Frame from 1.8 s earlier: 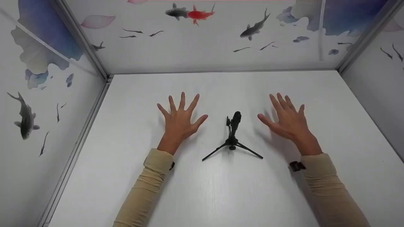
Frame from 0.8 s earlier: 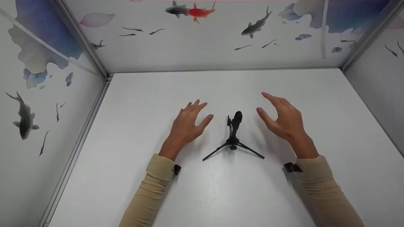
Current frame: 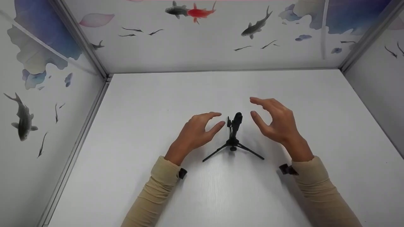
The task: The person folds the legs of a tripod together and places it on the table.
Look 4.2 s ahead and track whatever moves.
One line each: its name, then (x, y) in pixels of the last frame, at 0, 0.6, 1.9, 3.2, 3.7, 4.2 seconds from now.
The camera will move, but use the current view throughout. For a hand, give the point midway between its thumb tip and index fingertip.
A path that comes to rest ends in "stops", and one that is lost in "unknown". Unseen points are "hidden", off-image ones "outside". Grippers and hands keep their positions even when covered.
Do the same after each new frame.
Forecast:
left hand: (225, 120) (227, 128) (233, 145) stops
right hand: (254, 108) (245, 117) (240, 127) stops

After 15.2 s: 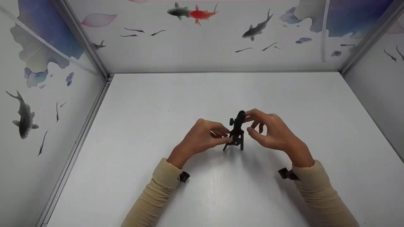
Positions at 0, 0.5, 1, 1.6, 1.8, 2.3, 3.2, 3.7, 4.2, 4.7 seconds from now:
right hand: (246, 127) (242, 145) (242, 145) (242, 146) (243, 147) (242, 148) (241, 147) (236, 149) (242, 146) (239, 141)

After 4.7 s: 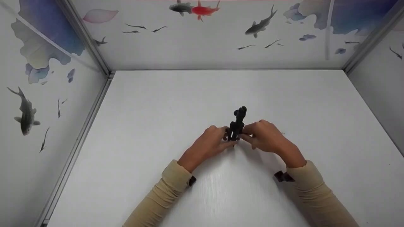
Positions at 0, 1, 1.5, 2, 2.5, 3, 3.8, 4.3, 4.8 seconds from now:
left hand: (238, 141) (236, 140) (236, 140) (237, 136) (239, 117) (239, 117) (234, 113) (227, 110) (220, 112)
right hand: (241, 139) (239, 138) (239, 139) (240, 139) (240, 141) (239, 141) (241, 140) (247, 135) (251, 134)

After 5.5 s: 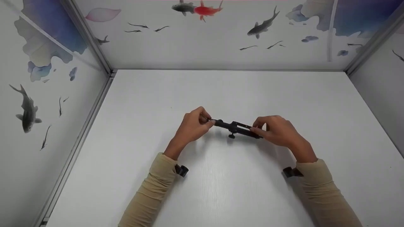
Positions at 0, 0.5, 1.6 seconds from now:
left hand: (215, 122) (213, 126) (211, 130)

